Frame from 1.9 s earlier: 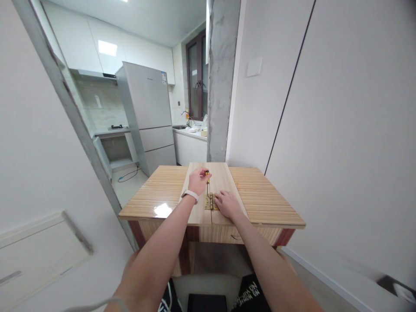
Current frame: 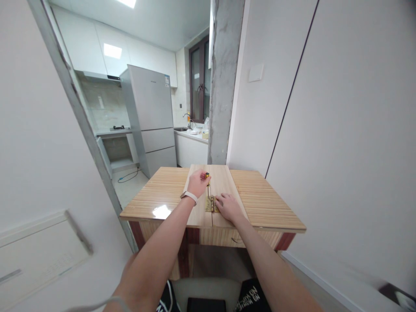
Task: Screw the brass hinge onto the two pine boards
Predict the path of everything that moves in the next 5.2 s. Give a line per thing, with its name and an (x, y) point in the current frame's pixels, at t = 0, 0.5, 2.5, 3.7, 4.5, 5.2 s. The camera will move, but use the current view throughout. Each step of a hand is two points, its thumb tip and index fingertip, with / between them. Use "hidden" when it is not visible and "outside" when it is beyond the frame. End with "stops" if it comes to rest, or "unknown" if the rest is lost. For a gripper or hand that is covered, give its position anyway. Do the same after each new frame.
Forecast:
yellow and black screwdriver: (208, 179) (211, 181) hidden (243, 191) (235, 178) (223, 180)
left hand: (211, 177)/(208, 177) (214, 180)/(211, 179) (200, 196)/(198, 195) (218, 195)/(221, 195) (217, 196)/(221, 194) (218, 196)/(219, 192)

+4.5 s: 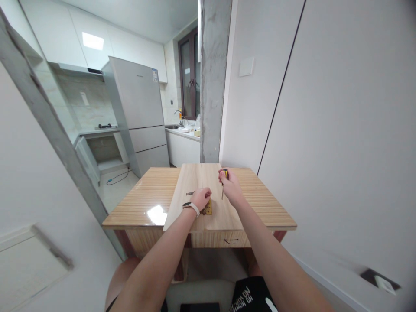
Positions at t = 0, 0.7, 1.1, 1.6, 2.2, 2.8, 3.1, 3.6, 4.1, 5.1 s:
yellow and black screwdriver: (225, 179) (213, 181) (210, 182) (212, 187) (210, 183) stops
left hand: (208, 197)/(212, 195) (209, 198)/(210, 193) (208, 198)/(210, 194) (208, 198)/(210, 195) (209, 196)/(209, 197) (209, 219)/(203, 197) (208, 219)/(201, 198) stops
right hand: (221, 170)/(220, 174) (216, 165)/(213, 175) (210, 167)/(209, 177) (203, 164)/(208, 172) (209, 177)/(209, 177) (214, 176)/(207, 176) (213, 175)/(208, 176) (205, 174)/(206, 175) (209, 175)/(205, 175) (208, 176)/(208, 176)

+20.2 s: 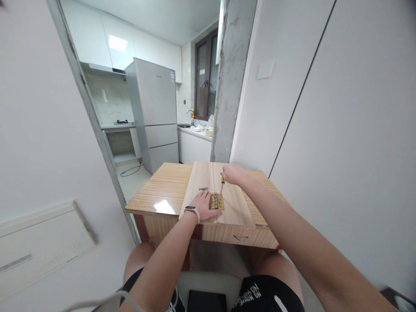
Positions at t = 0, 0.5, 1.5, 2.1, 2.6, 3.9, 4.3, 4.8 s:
yellow and black screwdriver: (223, 182) (224, 181) (224, 182) (224, 182) (224, 182) (244, 194) stops
small metal screw: hidden hidden hidden hidden hidden hidden (207, 189) (214, 194)
left hand: (222, 213)/(213, 195) (221, 213)/(213, 195) (221, 212)/(214, 196) (222, 212)/(213, 195) (221, 212)/(213, 195) (199, 190)/(200, 192) (205, 191)/(206, 192) (210, 194)/(214, 196)
right hand: (222, 174)/(225, 174) (225, 175)/(225, 176) (226, 176)/(225, 177) (223, 175)/(225, 175) (225, 176)/(226, 177) (245, 186)/(250, 191) stops

